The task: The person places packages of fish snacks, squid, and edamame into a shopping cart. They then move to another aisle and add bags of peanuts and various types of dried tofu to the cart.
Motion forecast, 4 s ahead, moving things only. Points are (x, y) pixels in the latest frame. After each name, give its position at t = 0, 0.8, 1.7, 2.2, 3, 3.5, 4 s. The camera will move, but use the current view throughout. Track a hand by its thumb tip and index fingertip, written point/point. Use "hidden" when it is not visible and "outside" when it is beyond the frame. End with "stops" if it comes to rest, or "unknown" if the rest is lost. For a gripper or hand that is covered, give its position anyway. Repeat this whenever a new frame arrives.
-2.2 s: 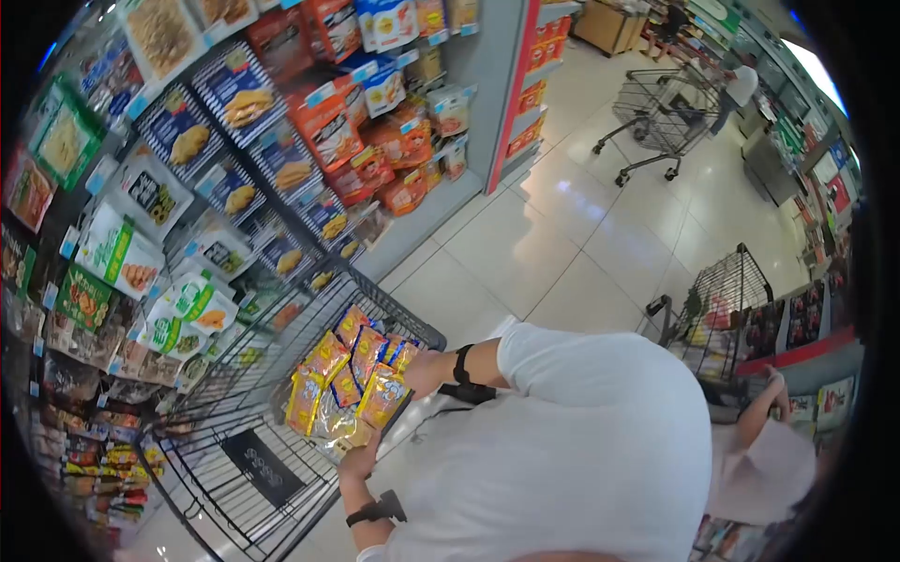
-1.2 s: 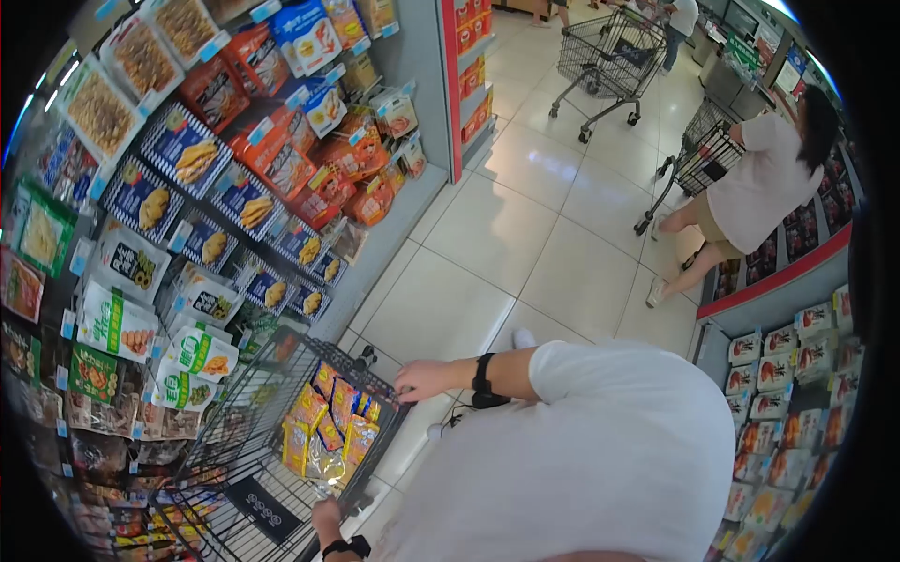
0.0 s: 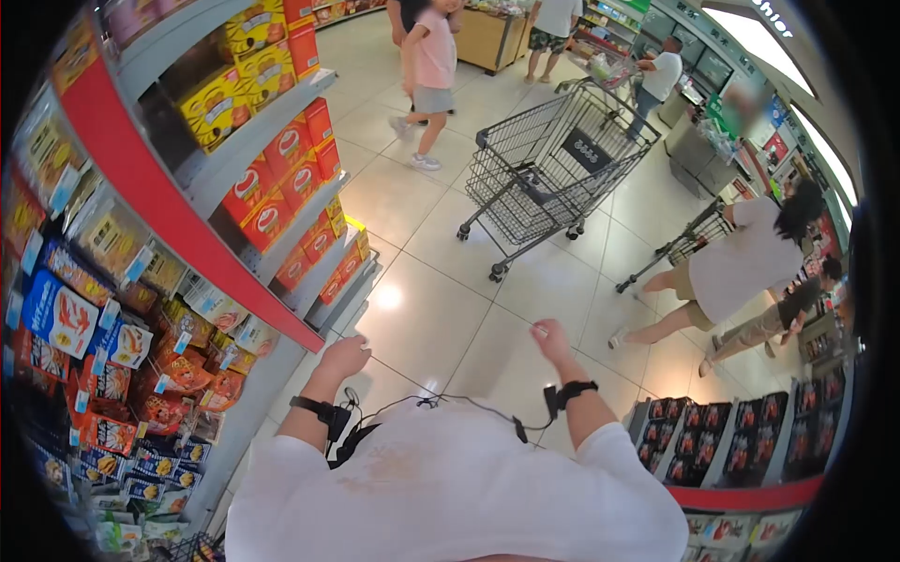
empty shopping cart: (551, 166) (541, 160) (462, 133) (424, 107) (365, 73) (328, 61) (303, 57)
left hand: (369, 353)/(363, 344) (438, 252)/(427, 259) (381, 137)/(376, 144) (334, 100)/(332, 107) (269, 72)/(269, 77) (251, 61)/(250, 65) (242, 48)/(242, 50)
right hand: (532, 331)/(537, 327) (504, 177)/(512, 173) (408, 99)/(411, 96) (370, 70)/(372, 70) (306, 51)/(310, 52) (281, 41)/(284, 41) (265, 47)/(267, 45)

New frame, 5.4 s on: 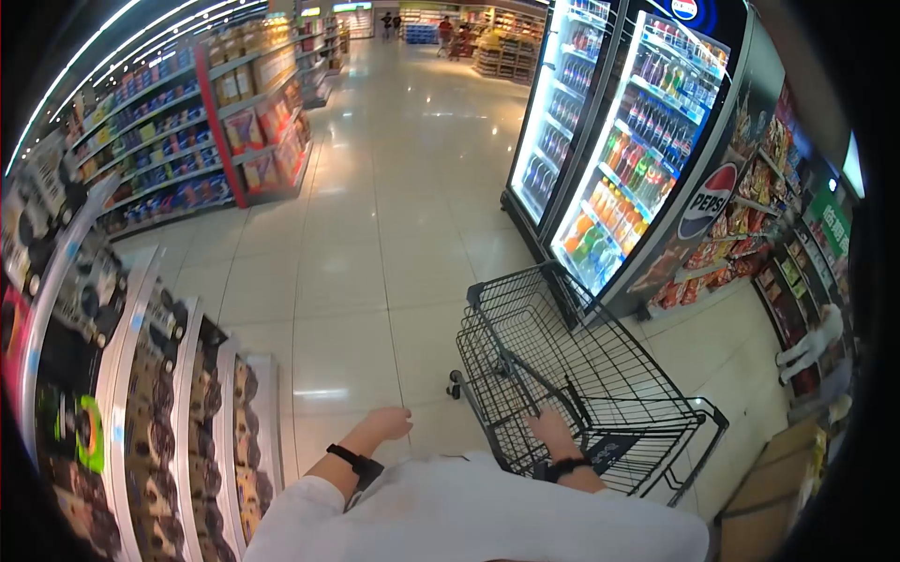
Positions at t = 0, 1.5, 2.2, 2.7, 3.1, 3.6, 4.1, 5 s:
empty shopping cart: (577, 386) (448, 113) (451, 92) (470, 80) (489, 77) (504, 72) (516, 94) hidden
left hand: (410, 426)/(407, 416) (422, 113)/(423, 109) (436, 94)/(437, 94) (459, 87)/(462, 88) (477, 87)/(480, 87) (489, 73)/(491, 79) (496, 81)/(493, 80) (543, 199)/(543, 203)
right hand: (527, 418)/(543, 412) (435, 134)/(441, 139) (434, 100)/(439, 104) (461, 79)/(462, 83) (479, 76)/(478, 81) (485, 76)/(488, 77) (484, 116)/(486, 119) (484, 210)/(480, 215)

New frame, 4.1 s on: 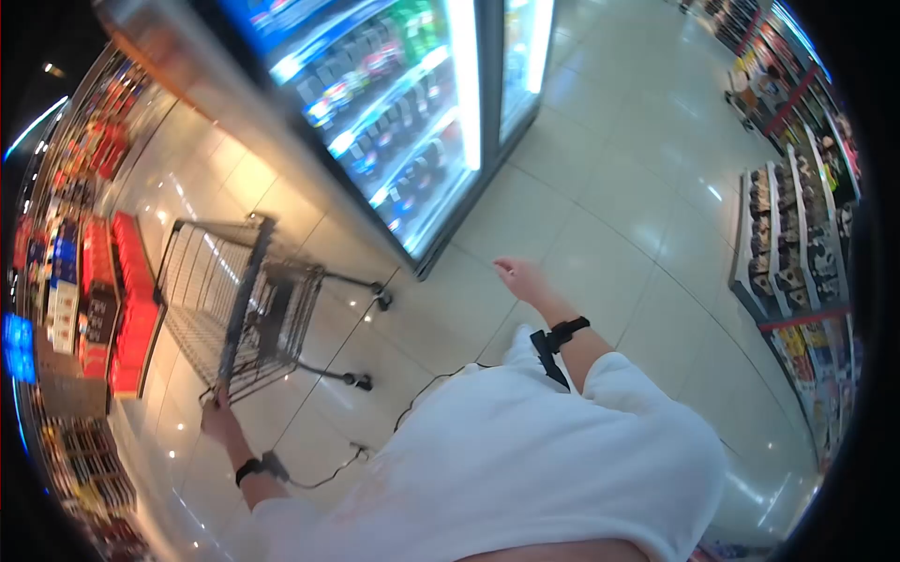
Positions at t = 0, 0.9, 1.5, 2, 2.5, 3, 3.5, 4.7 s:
left hand: (221, 391)/(218, 406) (544, 117)/(537, 122) (579, 51)/(575, 55) (594, 5)/(590, 11) outside/(598, 1) outside outside outside
right hand: (500, 269)/(498, 263) (653, 151)/(653, 157) (655, 73)/(653, 77) (653, 37)/(651, 40) (661, 35)/(659, 35) (670, 13)/(668, 14) (675, 20)/(674, 20) (682, 7)/(681, 7)

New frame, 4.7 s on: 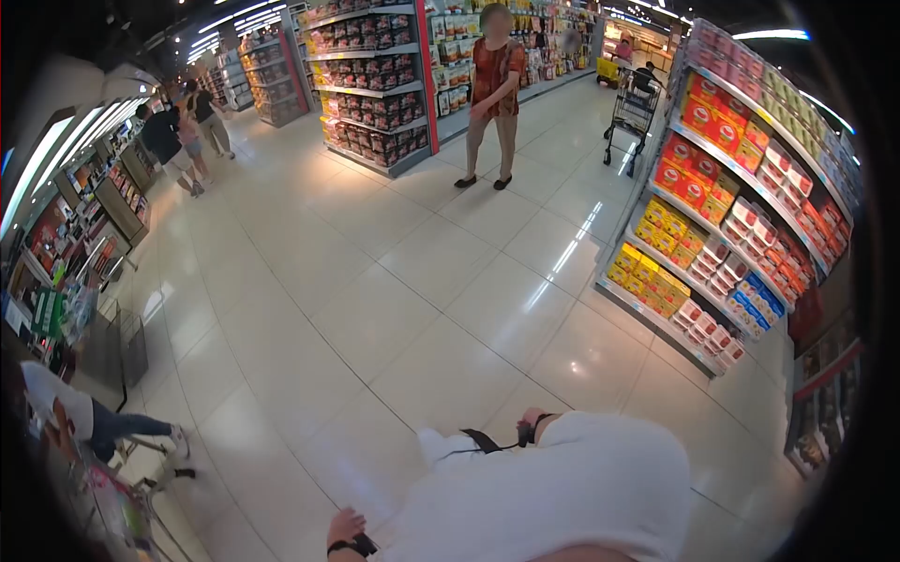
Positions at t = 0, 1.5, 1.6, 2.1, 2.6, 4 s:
left hand: (350, 510)/(357, 511) (254, 196)/(255, 204) (264, 184)/(264, 192) (322, 131)/(320, 136) (396, 106)/(394, 111) (551, 91)/(550, 94)
right hand: (519, 417)/(517, 420) (315, 158)/(315, 161) (318, 149)/(318, 153) (359, 122)/(360, 127) (425, 113)/(425, 117) (566, 124)/(564, 123)

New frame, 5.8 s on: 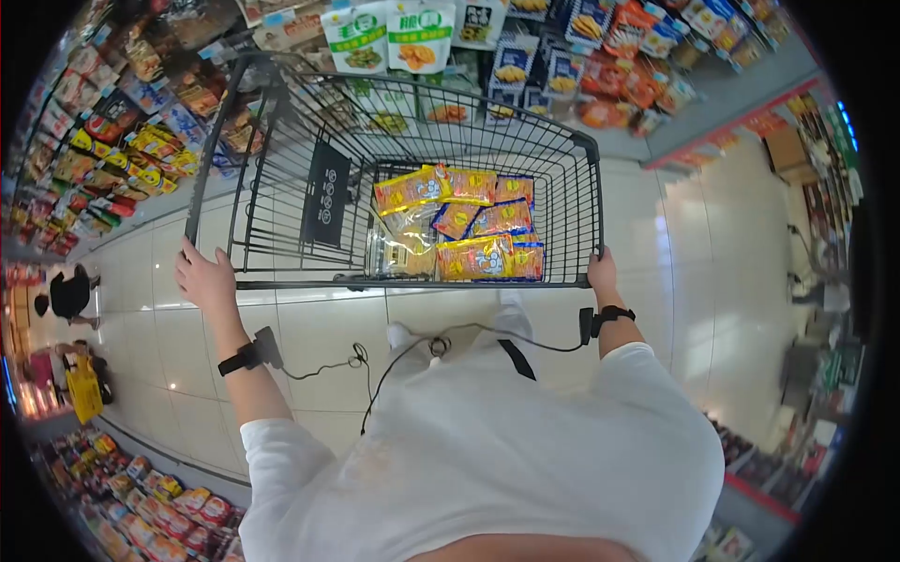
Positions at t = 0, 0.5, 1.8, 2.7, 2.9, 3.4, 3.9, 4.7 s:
shopping cart with yellow snack packs: (408, 197) (411, 257) (496, 259) (534, 195) (526, 186) (536, 181) (548, 172) (548, 172)
white and green edamame bag: (357, 39) (357, 39) (357, 39) (357, 39) (349, 37) (340, 60) (399, 89) (541, 200)
left hand: (218, 254)/(186, 242) (230, 268)/(203, 250) (363, 328)/(368, 320) (321, 37)/(310, 33) (324, 28)/(316, 26) (311, 52)/(312, 53) (380, 29)/(387, 29) (379, 32)/(370, 29)
right hand: (593, 256)/(598, 249) (554, 389)/(570, 382) (346, 358)/(376, 361) (387, 216)/(401, 221) (385, 192)/(400, 196) (388, 165)/(408, 178) (387, 80)/(405, 69) (531, 191)/(529, 187)

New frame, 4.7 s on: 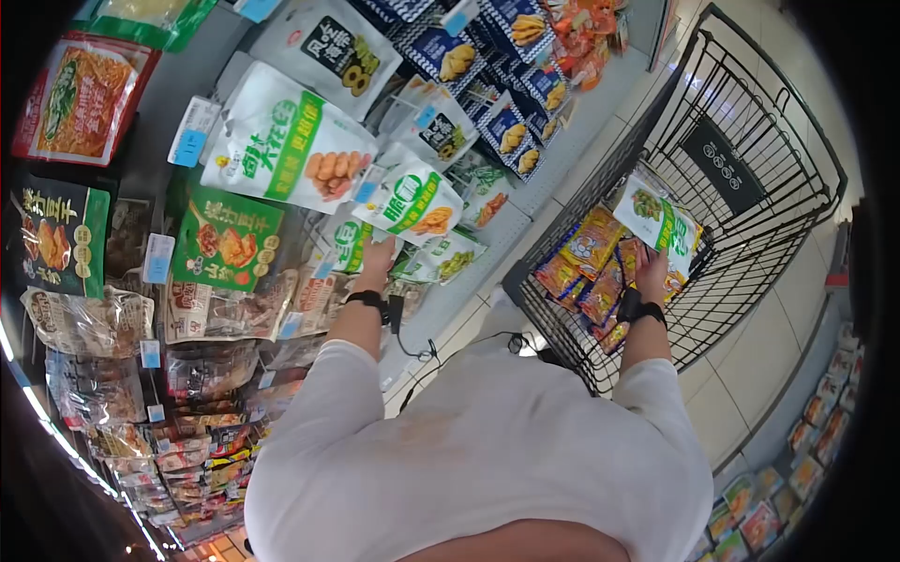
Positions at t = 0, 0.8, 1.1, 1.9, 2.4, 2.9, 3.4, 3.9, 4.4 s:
white and green edamame bag: (658, 222) (635, 205) stops
white and green lotus root snack bag: (412, 200) (448, 256) (604, 215) (664, 247) stops
white and green lotus root snack bag: hidden (411, 194) (411, 194) (397, 195) (413, 229) (521, 281) (675, 257) (661, 244) (661, 244)
left hand: (392, 236)/(378, 236) (395, 253)/(402, 249) (564, 218)/(566, 205) (377, 216)/(361, 215) (380, 246)/(379, 249) (465, 244)/(458, 233) (403, 261)/(402, 257) (325, 266)/(306, 254) (340, 281)/(341, 282)
right hand: (664, 249)/(657, 243) (540, 250)/(544, 242) (662, 280)/(636, 258) (655, 291)/(660, 291) (563, 256)/(575, 240) (541, 299)/(539, 276) (677, 272)/(670, 265) (632, 248)/(627, 248) (580, 230)/(581, 227)

